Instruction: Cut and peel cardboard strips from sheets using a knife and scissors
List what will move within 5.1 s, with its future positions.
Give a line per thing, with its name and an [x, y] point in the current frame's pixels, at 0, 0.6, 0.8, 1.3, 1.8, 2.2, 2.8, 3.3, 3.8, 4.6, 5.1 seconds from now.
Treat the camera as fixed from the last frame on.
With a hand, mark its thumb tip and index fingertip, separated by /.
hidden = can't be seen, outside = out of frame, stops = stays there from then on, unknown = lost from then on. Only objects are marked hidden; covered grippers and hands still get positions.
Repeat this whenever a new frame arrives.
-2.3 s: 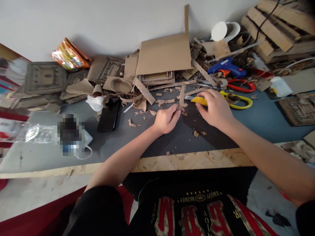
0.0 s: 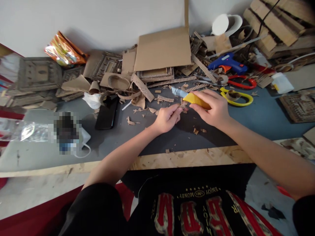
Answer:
narrow corrugated cardboard strip: [182, 104] [179, 94] [185, 98] [184, 102] [184, 105] [182, 102] [183, 104] [184, 105] [185, 105] [186, 102] [187, 102]
left hand: [181, 106]/[183, 111] [179, 107]/[178, 114] [181, 111]/[181, 109] [183, 112]/[181, 111] [182, 112]/[181, 111] [186, 109]/[179, 103] [186, 111]/[181, 110] [186, 111]/[182, 111] [186, 112]/[184, 103] [183, 111]/[183, 107] [182, 111]/[183, 109]
right hand: [193, 104]/[191, 92] [192, 106]/[189, 97] [188, 110]/[185, 102] [190, 105]/[187, 108] [192, 104]/[190, 107] [189, 107]/[187, 108] [187, 107]/[184, 108] [190, 106]/[188, 109] [188, 109]/[187, 111] [189, 108]/[188, 109] [193, 108]/[190, 111]

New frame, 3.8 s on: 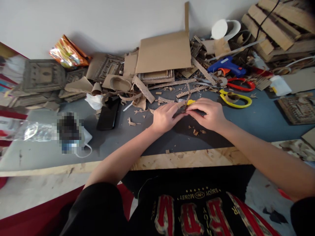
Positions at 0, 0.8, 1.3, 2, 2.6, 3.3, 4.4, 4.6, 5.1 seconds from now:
left hand: [186, 113]/[183, 105] [183, 112]/[183, 109] [182, 113]/[183, 110] [181, 113]/[179, 117] [183, 112]/[183, 112] [183, 109]/[185, 109] stops
right hand: [188, 111]/[187, 112] [189, 110]/[187, 111] [192, 109]/[190, 113] [193, 110]/[192, 112] [191, 108]/[189, 109] [192, 106]/[193, 107] [190, 114]/[187, 113] [187, 115]/[185, 103] [190, 111]/[188, 110]

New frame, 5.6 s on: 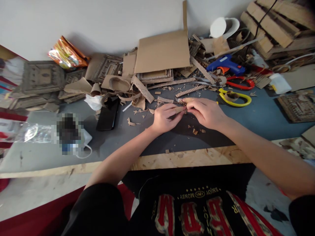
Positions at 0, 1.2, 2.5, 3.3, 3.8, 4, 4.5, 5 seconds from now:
narrow corrugated cardboard strip: [183, 108] [180, 105] [179, 110] [180, 109] [177, 101] [178, 103] [181, 104] [179, 100]
blue hot glue gun: [225, 64] [225, 64] [225, 64] [225, 64] [225, 64] [225, 64] [235, 47] [213, 66]
left hand: [183, 112]/[186, 109] [182, 108]/[184, 104] [181, 114]/[175, 117] [181, 113]/[170, 120] [175, 106]/[174, 109] [176, 106]/[174, 108] [177, 108]/[177, 105] [175, 106]/[175, 103]
right hand: [190, 109]/[187, 111] [188, 107]/[187, 100] [191, 111]/[191, 113] [198, 97]/[196, 96] [213, 81]/[224, 71] [221, 68]/[246, 58] [227, 58]/[241, 61] [209, 81]/[218, 70]

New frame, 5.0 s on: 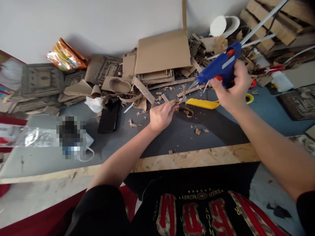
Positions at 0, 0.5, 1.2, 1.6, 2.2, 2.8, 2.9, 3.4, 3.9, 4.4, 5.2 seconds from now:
narrow corrugated cardboard strip: [181, 101] [182, 101] [181, 100] [181, 101] [180, 100] [180, 100] [180, 100] [180, 99] [178, 99] [181, 99] [183, 108]
blue hot glue gun: [221, 66] [216, 77] [215, 80] [217, 80] [218, 82] [216, 81] [216, 81] [216, 81] [217, 80] [225, 70] [221, 80]
left hand: [177, 107]/[177, 104] [176, 106]/[177, 103] [176, 106]/[177, 102] [176, 108]/[176, 104] [175, 107]/[176, 103] [175, 107]/[176, 103] [176, 106]/[176, 103] [176, 106]/[176, 103] [177, 106]/[176, 104] [176, 107]/[177, 104] [181, 113]/[175, 117]
right hand: [212, 81]/[221, 69] [205, 90]/[216, 73] [204, 92]/[212, 78] [205, 92]/[213, 76] [206, 91]/[213, 76] [206, 91]/[211, 80] [206, 91]/[212, 80] [207, 91]/[214, 81] [207, 91]/[216, 75] [210, 84]/[222, 69] [192, 113]/[189, 90]

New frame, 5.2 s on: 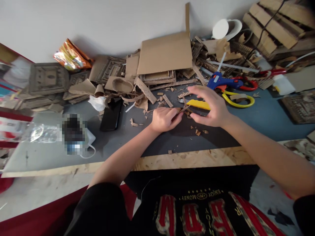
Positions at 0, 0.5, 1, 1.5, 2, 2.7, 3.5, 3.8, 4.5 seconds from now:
left hand: [182, 113]/[175, 118] [184, 116]/[178, 119] [184, 115]/[176, 119] [184, 115]/[177, 118] [183, 115]/[179, 117] [184, 116]/[179, 118] [183, 116]/[176, 120] [185, 114]/[182, 113] [184, 115]/[185, 111]
right hand: [192, 113]/[189, 91] [188, 115]/[184, 108] [189, 113]/[188, 111] [191, 112]/[188, 111] [190, 114]/[188, 110] [191, 115]/[191, 113] [193, 112]/[191, 112] [192, 111]/[190, 112] [191, 111]/[187, 111]

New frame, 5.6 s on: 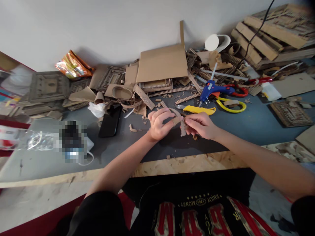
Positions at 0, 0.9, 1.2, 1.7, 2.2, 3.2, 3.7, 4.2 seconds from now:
narrow corrugated cardboard strip: [180, 121] [184, 120] [185, 121] [181, 117] [182, 117] [184, 120] [187, 120] [187, 120]
left hand: [177, 118]/[181, 117] [183, 126]/[185, 116] [182, 121]/[181, 119] [178, 117]/[180, 114] [177, 118]/[183, 113] [181, 126]/[185, 126] [181, 126]/[190, 126] [184, 121]/[186, 112]
right hand: [184, 121]/[188, 132] [188, 122]/[186, 122] [188, 118]/[184, 115] [186, 118]/[183, 113] [187, 119]/[183, 119] [188, 123]/[185, 123] [217, 88]/[217, 78] [190, 128]/[194, 121]

